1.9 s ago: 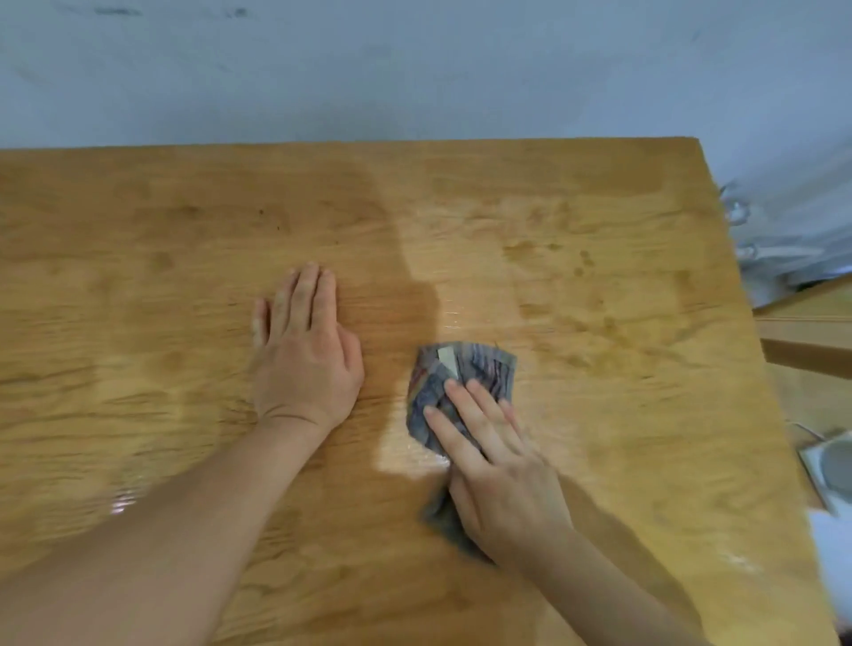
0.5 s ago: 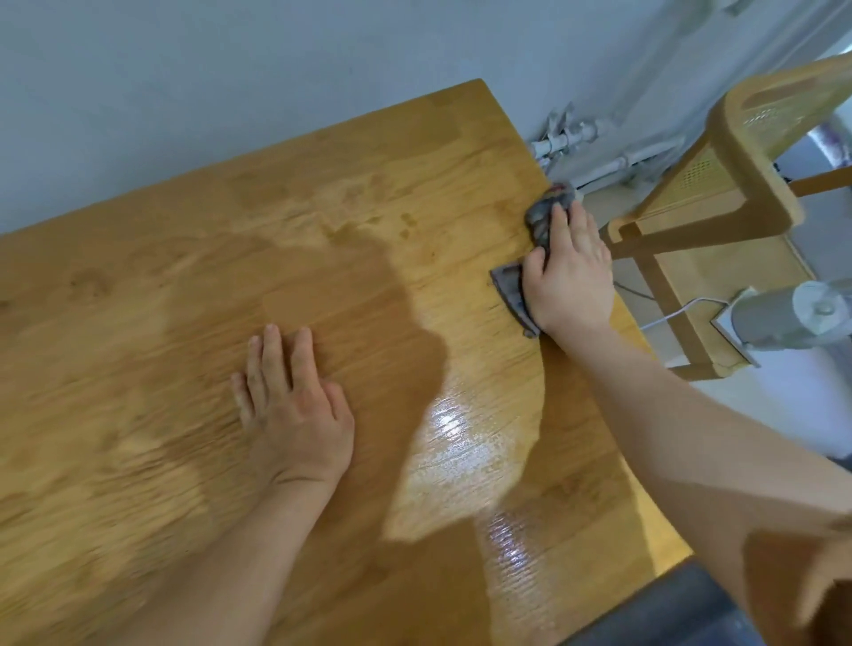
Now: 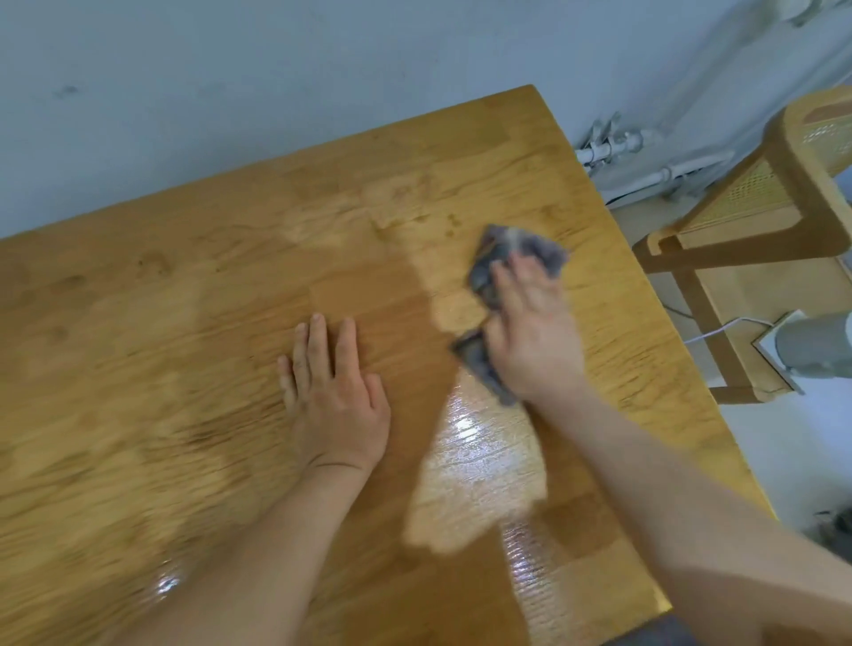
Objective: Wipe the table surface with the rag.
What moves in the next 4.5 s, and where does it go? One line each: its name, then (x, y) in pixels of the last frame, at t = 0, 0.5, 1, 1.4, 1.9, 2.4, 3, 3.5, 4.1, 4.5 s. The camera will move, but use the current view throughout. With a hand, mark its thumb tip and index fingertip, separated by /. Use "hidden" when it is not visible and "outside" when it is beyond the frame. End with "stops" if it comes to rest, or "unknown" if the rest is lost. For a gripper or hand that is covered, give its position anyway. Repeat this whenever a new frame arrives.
gray striped rag: (506, 286) (412, 347) (351, 207) (341, 177) (293, 174) (401, 176) (443, 273) (516, 233) (569, 233) (576, 226)
left hand: (360, 373)/(342, 325) (336, 367)/(336, 321) (311, 303)/(291, 260) (310, 305)/(292, 264) (310, 303)/(294, 265) (304, 299)/(298, 276) (308, 308)/(301, 285) (307, 305)/(299, 276) (403, 302)/(377, 260) (403, 297)/(379, 256)
right hand: (498, 313)/(503, 272) (394, 396)/(399, 345) (330, 238)/(324, 191) (331, 206)/(325, 177) (278, 176)/(280, 151) (393, 196)/(393, 178) (410, 301)/(422, 266) (487, 248)/(509, 214) (545, 252)/(562, 220) (558, 254)/(557, 218)

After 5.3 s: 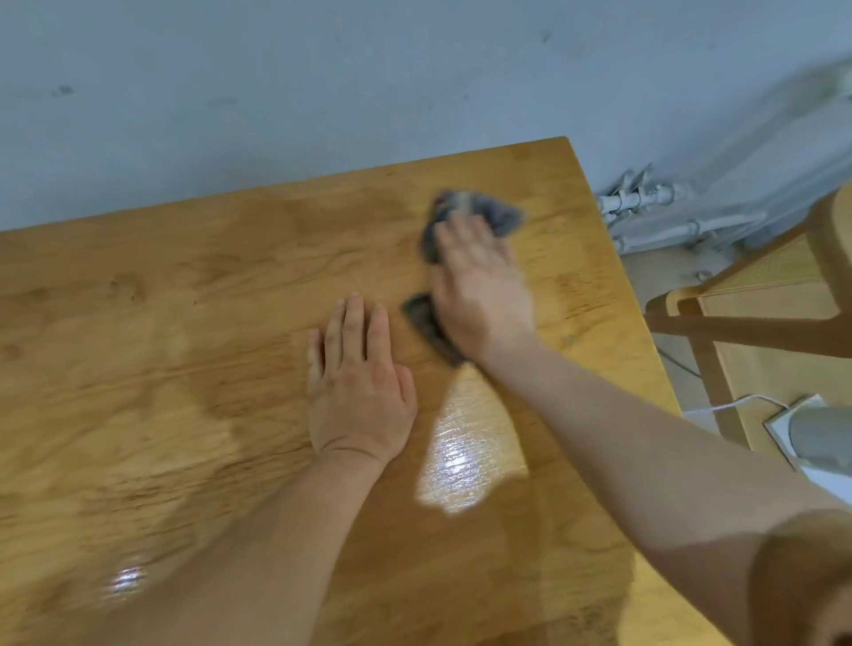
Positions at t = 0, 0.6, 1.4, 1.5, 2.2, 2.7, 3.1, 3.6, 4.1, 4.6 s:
gray striped rag: (459, 246) (393, 231) (510, 254) (530, 239) (429, 198) (382, 212) (526, 189) (522, 179) (536, 206) (565, 391)
left hand: (391, 362)/(372, 309) (393, 367)/(369, 318) (391, 364)/(373, 313) (390, 357)/(371, 305) (408, 300)/(390, 259) (411, 305)/(388, 272) (409, 301)/(389, 264) (411, 299)/(391, 261) stops
right hand: (441, 268)/(446, 233) (387, 260)/(377, 231) (514, 281)/(493, 249) (531, 259)/(518, 225) (437, 213)/(411, 180) (362, 185)/(361, 179) (540, 160)/(550, 133) (521, 165)/(522, 130) (524, 229)/(513, 190) (542, 429)/(539, 375)

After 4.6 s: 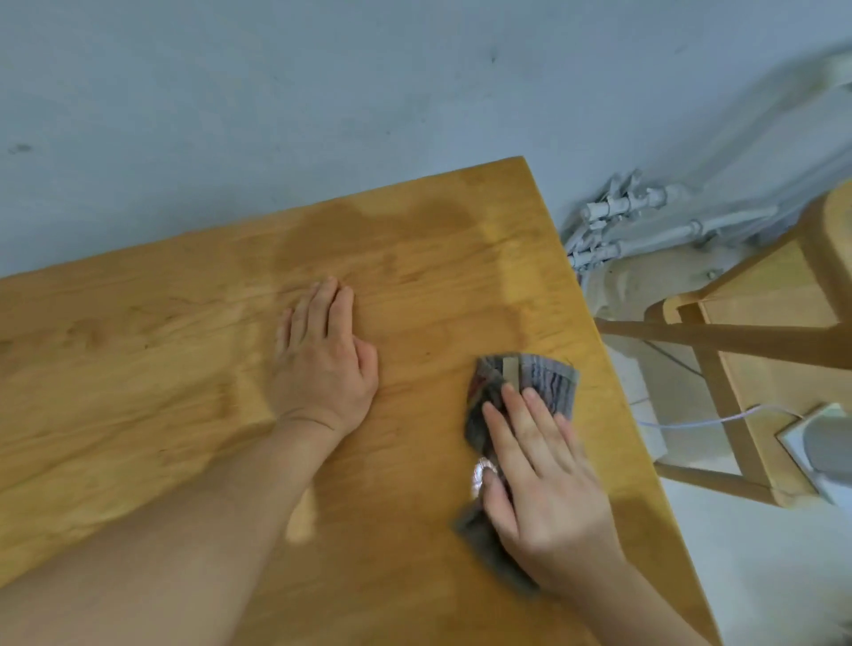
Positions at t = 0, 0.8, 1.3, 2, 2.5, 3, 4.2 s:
gray striped rag: (516, 426) (577, 420) (571, 417) (489, 203) (508, 249) (591, 458) outside
left hand: (354, 337)/(342, 291) (478, 427)/(467, 371) (511, 330)/(508, 290) (505, 333)/(502, 307) (500, 332)/(499, 304) (498, 338)/(502, 306) (553, 563)/(552, 491)
right hand: (491, 468)/(491, 408) (567, 434)/(592, 381) (606, 363)/(613, 391) (526, 156)/(515, 168) (547, 195)/(542, 219) (634, 404)/(631, 434) outside

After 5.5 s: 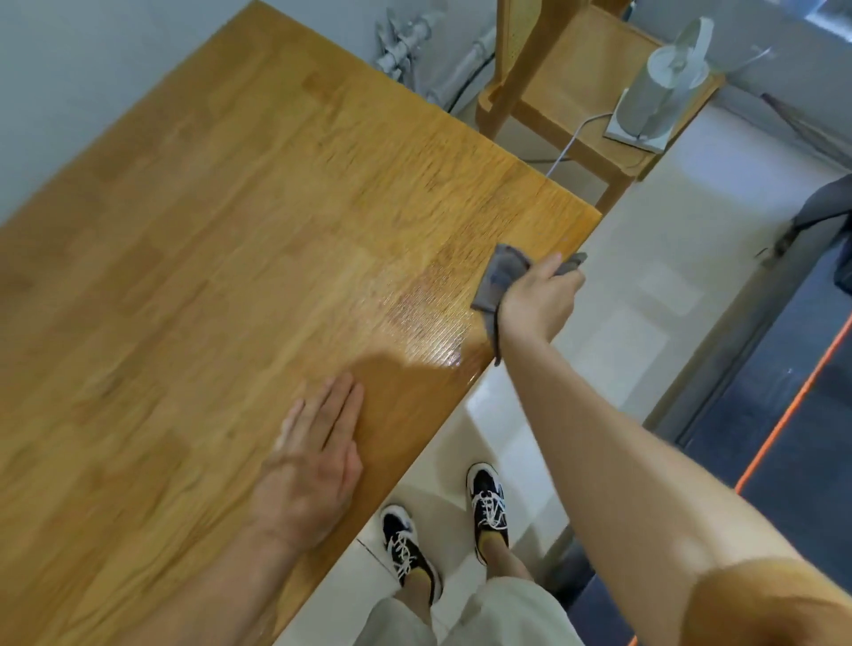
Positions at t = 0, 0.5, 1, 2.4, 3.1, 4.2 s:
gray striped rag: (506, 282) (442, 374) (298, 556) outside outside outside
left hand: (356, 438)/(354, 388) (281, 496)/(298, 440) (253, 520)/(274, 465) outside outside outside
right hand: (565, 258)/(557, 272) (490, 352)/(492, 360) (349, 514)/(361, 501) outside outside (103, 606)/(104, 542)

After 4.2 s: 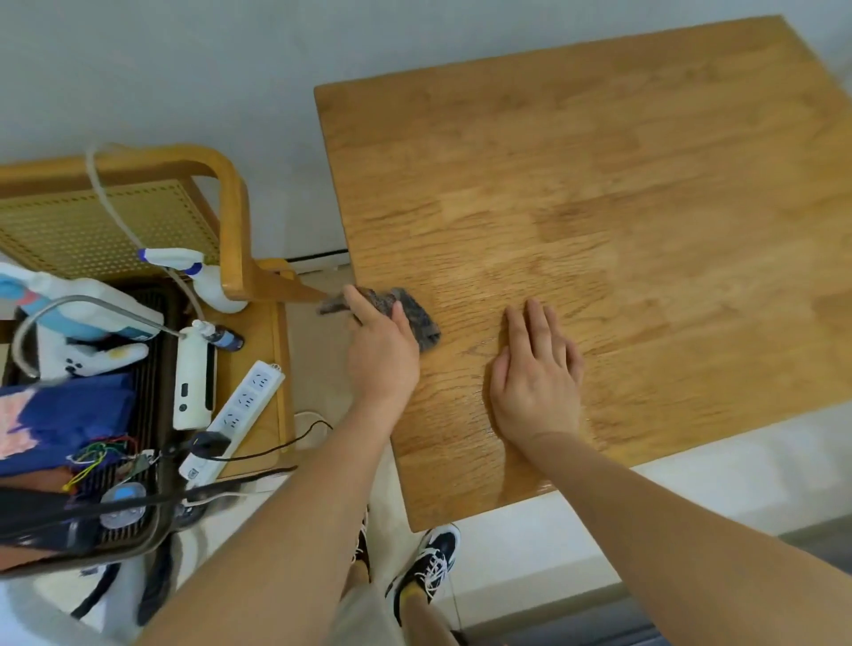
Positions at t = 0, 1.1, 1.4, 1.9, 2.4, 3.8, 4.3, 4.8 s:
gray striped rag: (393, 313) (382, 243) (346, 120) (351, 140) (364, 225) (363, 53) (310, 107) (347, 99)
left hand: (392, 302)/(342, 283) (379, 224)/(328, 208) (335, 101)/(300, 103) (347, 124)/(310, 119) (362, 225)/(324, 195) (370, 156)/(348, 145) (371, 164)/(347, 150) (369, 163)/(344, 140)
right hand: (506, 351)/(515, 308) (468, 195)/(482, 162) (464, 194)/(476, 163) (467, 194)/(480, 163) (465, 196)/(476, 167) (391, 48)/(391, 30) (299, 80)/(316, 94) (348, 73)/(361, 91)

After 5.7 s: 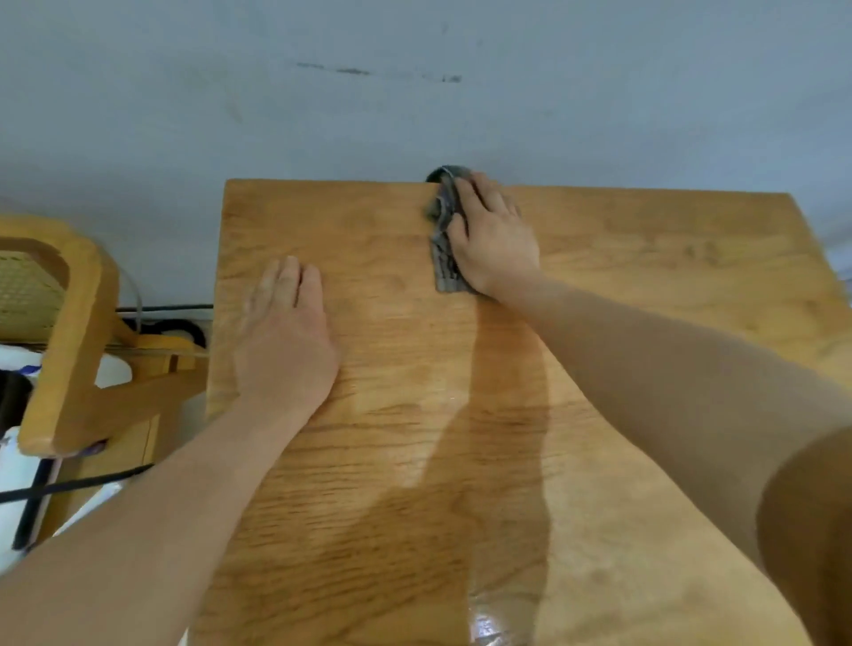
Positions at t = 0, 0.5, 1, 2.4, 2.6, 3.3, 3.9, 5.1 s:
gray striped rag: (450, 226) (477, 195) (531, 202) (596, 205) (739, 217) (843, 345) (659, 337) outside
left hand: (313, 309)/(305, 251) (526, 286)/(495, 237) (527, 287)/(492, 248) (688, 298)/(654, 253) (773, 307)/(732, 259) (786, 305)/(766, 266) (663, 337)/(651, 315) outside
right hand: (456, 217)/(463, 181) (436, 178)/(440, 189) (500, 171)/(497, 191) (582, 194)/(567, 192) (730, 184)/(715, 196) outside/(845, 334) (636, 415)/(617, 368) outside

